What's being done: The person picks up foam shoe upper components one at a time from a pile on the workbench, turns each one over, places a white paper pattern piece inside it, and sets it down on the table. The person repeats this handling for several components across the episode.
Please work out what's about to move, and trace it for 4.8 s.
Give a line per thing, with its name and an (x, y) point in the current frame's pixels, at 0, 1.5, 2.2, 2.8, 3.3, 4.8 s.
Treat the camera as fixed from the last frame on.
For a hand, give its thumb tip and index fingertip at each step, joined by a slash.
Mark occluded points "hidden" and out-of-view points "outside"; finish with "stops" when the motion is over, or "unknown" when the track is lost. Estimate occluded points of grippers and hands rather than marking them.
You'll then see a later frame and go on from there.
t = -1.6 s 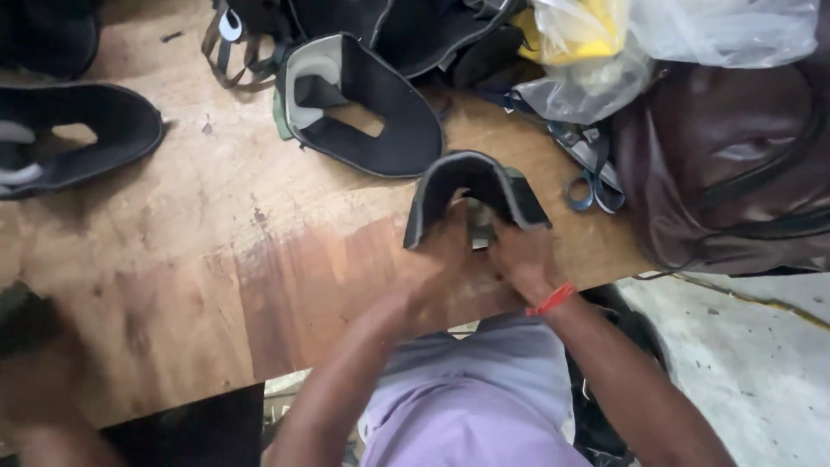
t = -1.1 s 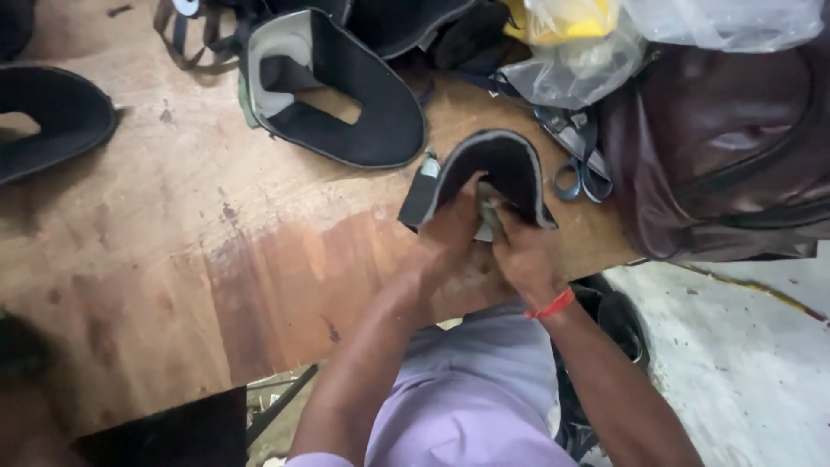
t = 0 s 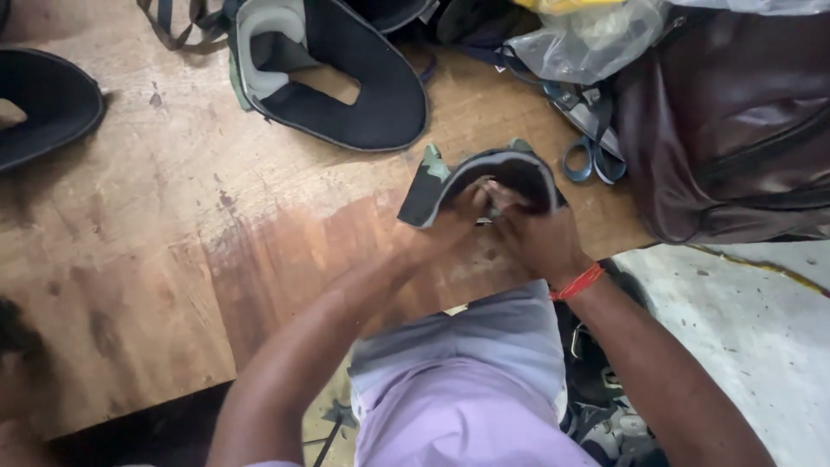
black and green shoe upper: (482, 178) (505, 161) (425, 163) (431, 176) (446, 178) (434, 177)
left hand: (478, 203)/(487, 186) (471, 231)/(465, 215) (426, 182)/(432, 147) (426, 193)/(432, 172) (435, 195)/(441, 180) (428, 223)/(429, 216)
right hand: (500, 221)/(493, 199) (526, 203)/(526, 190) (470, 188)/(469, 165) (480, 186)/(467, 164) (493, 177)/(487, 159) (459, 243)/(457, 201)

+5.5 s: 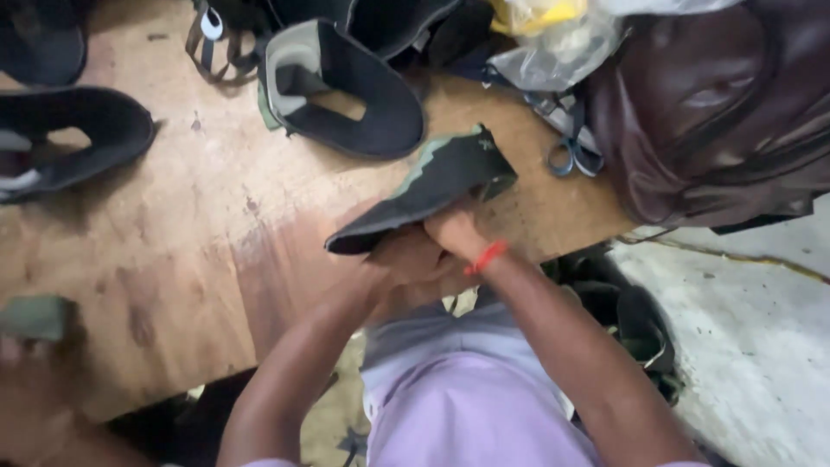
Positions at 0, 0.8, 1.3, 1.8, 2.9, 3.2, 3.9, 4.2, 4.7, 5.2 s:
black and green shoe upper: (431, 184) (386, 180) (469, 168) (467, 182) (475, 167) (479, 171) (482, 167) (483, 167) (476, 170) (482, 156)
left hand: (453, 258)/(445, 242) (456, 217)/(454, 181) (438, 199)/(427, 166) (418, 193)/(417, 155) (423, 223)/(422, 214) (424, 224)/(430, 216) (429, 232)/(430, 232) (423, 238)/(427, 228) (449, 235)/(442, 188) (470, 250)/(457, 189)
right hand: (429, 207)/(426, 190) (448, 148)/(428, 120) (458, 196)/(440, 161) (462, 192)/(447, 163) (466, 163)/(465, 149) (466, 169)/(461, 150) (456, 175)/(454, 151) (455, 173)/(455, 157) (479, 197)/(465, 177) (478, 191)/(457, 174)

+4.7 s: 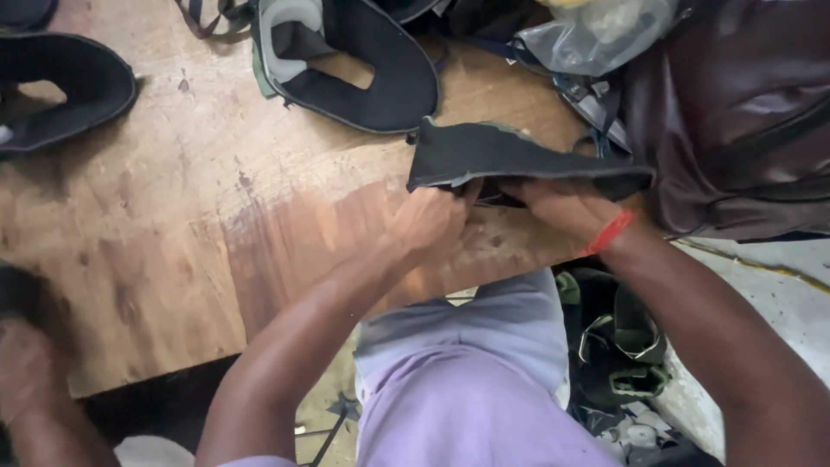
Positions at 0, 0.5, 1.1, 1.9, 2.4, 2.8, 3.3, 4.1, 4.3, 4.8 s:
black and green shoe upper: (512, 157) (523, 143) (517, 174) (622, 213) hidden hidden hidden hidden hidden hidden
black and green shoe upper: (348, 60) (348, 60) (348, 60) (348, 60) (361, 40) (504, 144) (526, 288) (445, 146) (417, 146) (467, 124)
left hand: (478, 226)/(474, 174) (502, 245)/(492, 178) (501, 269)/(482, 219) (534, 206)/(552, 173) (287, 33)/(262, 18) (440, 160)/(412, 130) (503, 209)/(477, 131) (504, 226)/(496, 200) (491, 178)/(487, 158) (463, 159)/(460, 146)
right hand: (512, 187)/(498, 163) (512, 181)/(491, 161) (488, 214)/(483, 190) (454, 260)/(441, 231) (486, 219)/(484, 204) (465, 232)/(494, 177) (568, 233)/(554, 193) (506, 160)/(510, 144) (472, 215)/(481, 208) (500, 168)/(486, 150)

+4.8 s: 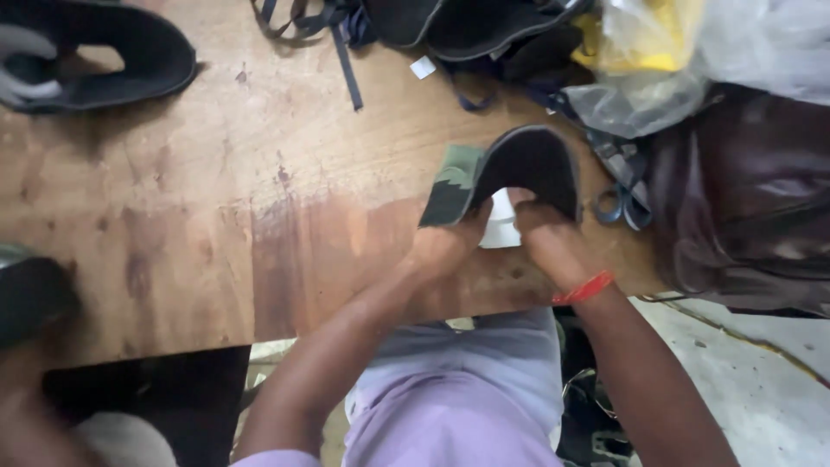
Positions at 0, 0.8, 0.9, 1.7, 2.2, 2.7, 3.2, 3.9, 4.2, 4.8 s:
black and green shoe upper: (506, 175) (508, 196) (511, 196) (530, 158) (534, 174) (522, 191) (534, 201) (518, 184) (502, 183) (512, 171)
left hand: (489, 203)/(488, 191) (479, 250)/(484, 234) (488, 246)/(493, 229) (502, 237)/(499, 196) (514, 221)/(513, 202) (523, 231)/(529, 201) (508, 230)/(512, 205) (473, 226)/(477, 229) (470, 244)/(487, 226) (500, 197)/(498, 183)
right hand: (521, 216)/(509, 197) (515, 226)/(506, 201) (519, 227)/(508, 202) (508, 167)/(508, 147) (512, 199)/(509, 197) (519, 197)/(525, 169) (514, 223)/(511, 196) (519, 219)/(523, 212) (511, 228)/(514, 222) (517, 234)/(516, 218)

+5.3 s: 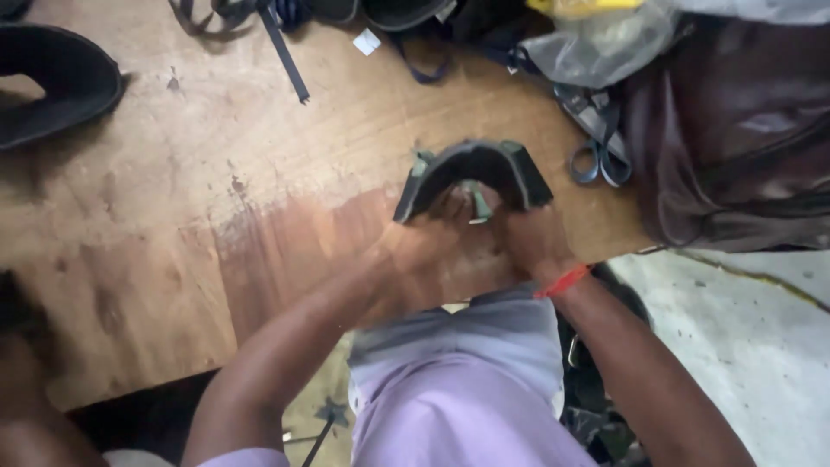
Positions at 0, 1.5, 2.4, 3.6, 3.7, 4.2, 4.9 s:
black and green shoe upper: (472, 173) (499, 162) (435, 144) (444, 171) (441, 167) (429, 171) (432, 176)
left hand: (451, 224)/(464, 196) (461, 237)/(457, 237) (443, 169)/(452, 151) (453, 168)/(460, 138) (459, 162)/(465, 134) (449, 180)/(450, 166) (437, 181)/(436, 164)
right hand: (487, 197)/(487, 178) (511, 205)/(503, 181) (468, 190)/(470, 154) (495, 186)/(488, 168) (494, 188)/(485, 171) (469, 192)/(473, 187) (472, 203)/(468, 192)

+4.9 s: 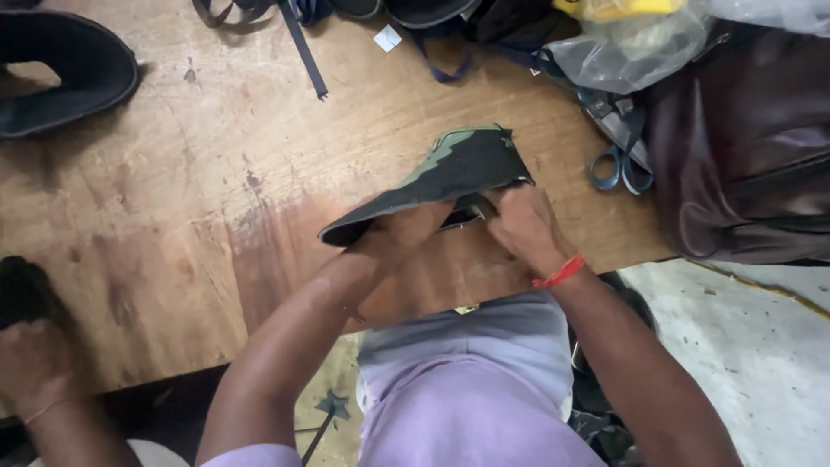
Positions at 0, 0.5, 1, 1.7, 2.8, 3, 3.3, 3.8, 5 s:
black and green shoe upper: (441, 179) (441, 185) (436, 165) (439, 175) (428, 180) (418, 190) (480, 171) (498, 182) (500, 176)
left hand: (446, 184)/(445, 167) (450, 205)/(452, 168) (456, 152)/(460, 134) (425, 183)/(428, 163) (470, 246)/(483, 213) (484, 225)/(481, 180) (474, 202)/(441, 149) (468, 198)/(460, 175) (449, 184)/(458, 141)
right hand: (481, 208)/(477, 196) (492, 208)/(476, 186) (495, 195)/(484, 179) (469, 242)/(471, 189) (457, 224)/(455, 196) (467, 174)/(447, 145) (462, 232)/(460, 234) (487, 197)/(476, 172) (448, 192)/(458, 148)

